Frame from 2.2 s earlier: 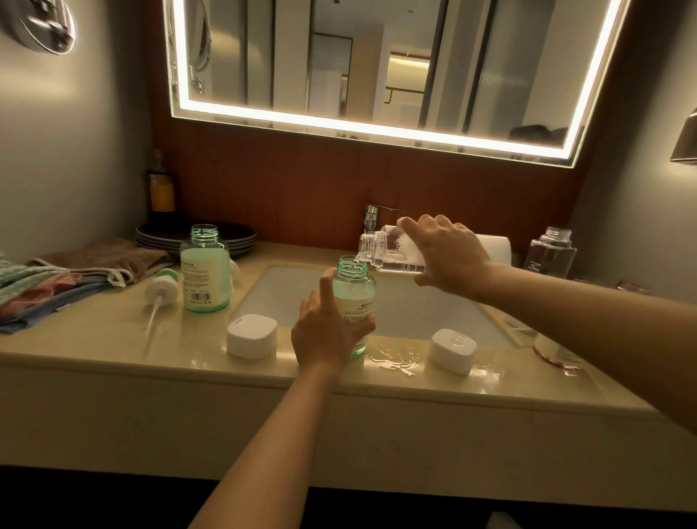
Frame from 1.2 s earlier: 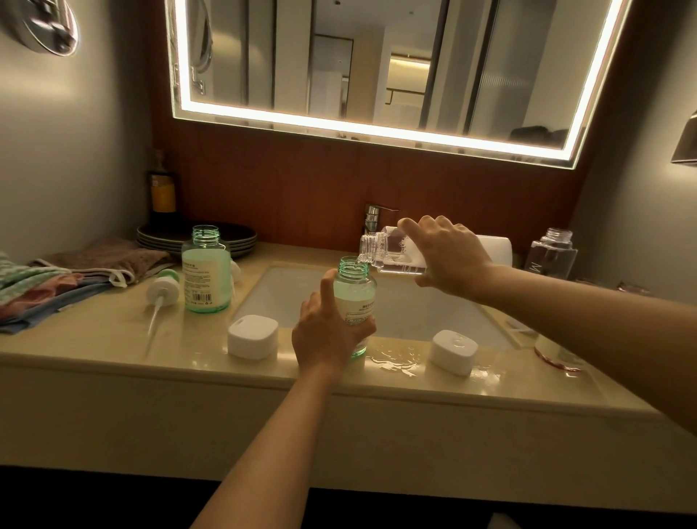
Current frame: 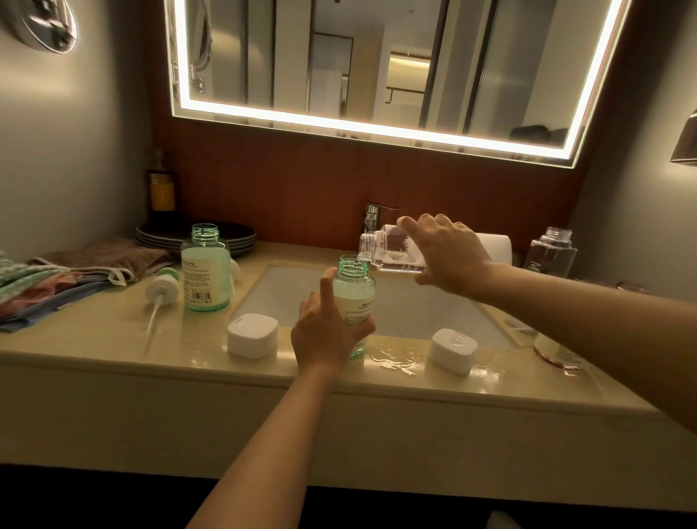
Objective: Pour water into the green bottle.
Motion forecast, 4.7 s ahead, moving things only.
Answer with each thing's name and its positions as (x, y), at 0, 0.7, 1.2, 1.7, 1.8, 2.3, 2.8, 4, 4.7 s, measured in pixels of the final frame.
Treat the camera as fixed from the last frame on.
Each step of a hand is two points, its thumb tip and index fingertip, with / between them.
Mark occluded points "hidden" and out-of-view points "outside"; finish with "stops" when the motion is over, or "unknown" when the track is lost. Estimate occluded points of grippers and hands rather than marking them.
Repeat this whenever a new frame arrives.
large clear water bottle: (433, 250) (418, 261) (320, 274) (288, 272) (287, 271) (284, 270) (283, 271) (463, 272) (459, 260)
wide green bottle: (352, 305) (341, 279) (177, 272) (101, 288) (107, 287) stops
slimmer green bottle with barcode: (205, 268) (205, 268) (205, 268) (205, 268) (205, 268) (205, 268) (212, 266) (380, 306) (380, 308)
left hand: (373, 314)/(329, 268) (359, 291)/(321, 244) (207, 276)/(151, 227) (134, 288)/(70, 251) (139, 286)/(76, 249) (219, 268)/(182, 223) (238, 268)/(186, 234) (403, 306)/(362, 269) (403, 307)/(361, 271)
right hand: (409, 269)/(399, 220) (389, 266)/(407, 222) (289, 271)/(316, 233) (258, 268)/(287, 232) (257, 267)/(286, 231) (254, 265)/(283, 230) (252, 267)/(282, 232) (435, 284)/(438, 236) (434, 275)/(430, 228)

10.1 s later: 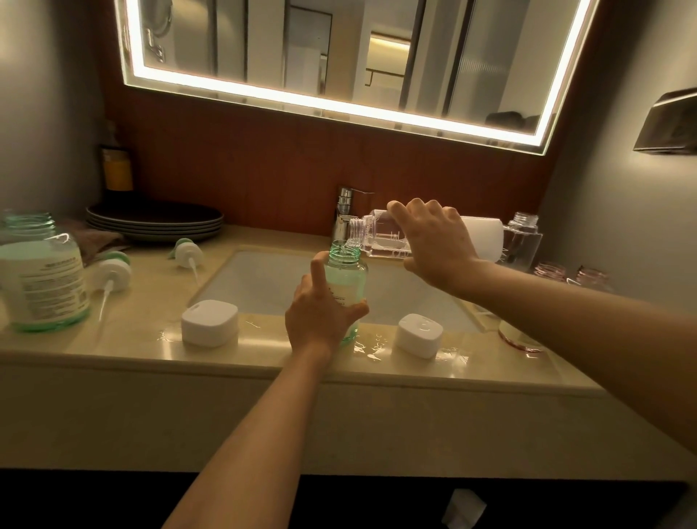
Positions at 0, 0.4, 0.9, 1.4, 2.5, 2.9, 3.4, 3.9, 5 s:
large clear water bottle: (426, 236) (426, 235) (426, 234) (425, 235) (425, 233) (424, 231) (424, 230) (424, 229) (423, 222)

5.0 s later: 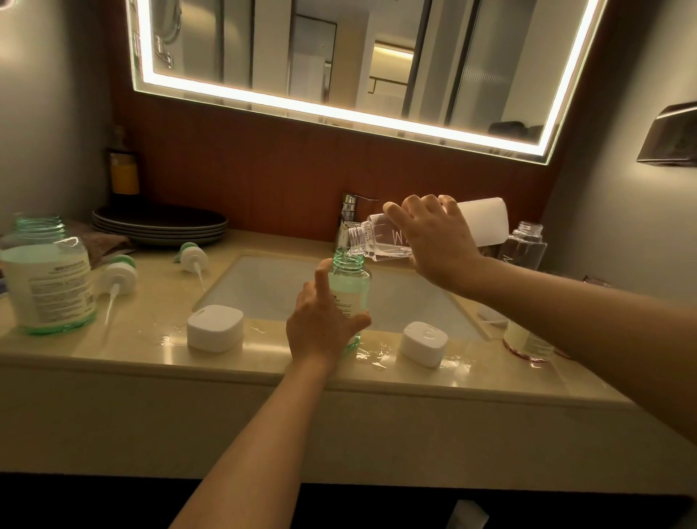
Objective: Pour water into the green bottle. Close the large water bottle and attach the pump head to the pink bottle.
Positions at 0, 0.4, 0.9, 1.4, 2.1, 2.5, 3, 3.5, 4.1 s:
large clear water bottle: (429, 230) (428, 227) (428, 216) (428, 206) (374, 271) (375, 292) (375, 292) (387, 291) (388, 294)
slimmer green bottle with barcode: (347, 301) (348, 301) (347, 301) (348, 302) (310, 296) (303, 300) stops
white square bottle cap: (424, 344) (424, 344) (424, 344) (424, 344) (424, 344) (424, 344) (424, 344) (442, 305) (434, 203)
left hand: (369, 311)/(328, 263) (369, 312)/(328, 261) (368, 312)/(328, 262) (368, 311)/(328, 262) (330, 312)/(291, 258) (339, 308)/(284, 244) (400, 321)/(371, 259) (413, 303)/(366, 248) (416, 307)/(366, 269)
right hand: (411, 241)/(390, 205) (410, 238)/(387, 201) (411, 233)/(384, 195) (417, 249)/(388, 206) (345, 261)/(382, 228) (348, 277)/(390, 245) (413, 292)/(434, 276) (420, 304)/(438, 284) (413, 191)/(423, 179)

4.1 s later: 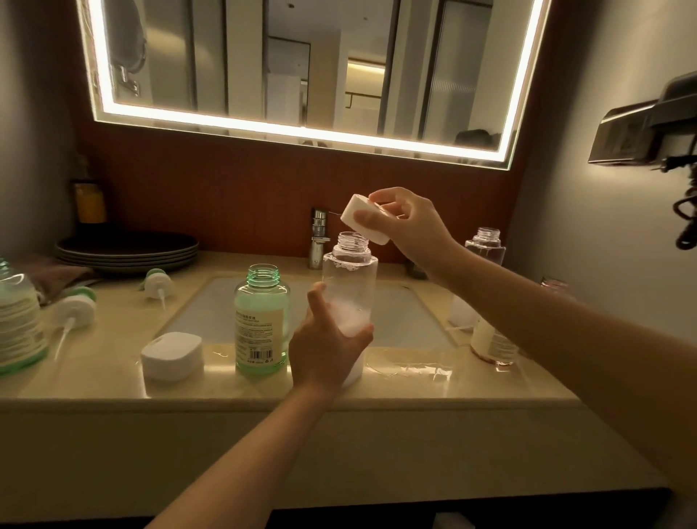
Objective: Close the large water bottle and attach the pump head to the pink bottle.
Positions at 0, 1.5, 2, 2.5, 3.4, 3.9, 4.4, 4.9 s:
white square bottle cap: (368, 219) (345, 238) stops
right hand: (356, 207)/(369, 194) (333, 231)/(335, 211) (328, 232)/(335, 211) (328, 231)/(339, 211) (324, 239)/(338, 214) (316, 241)/(350, 220) (338, 241)/(339, 208) (339, 237)/(335, 215)

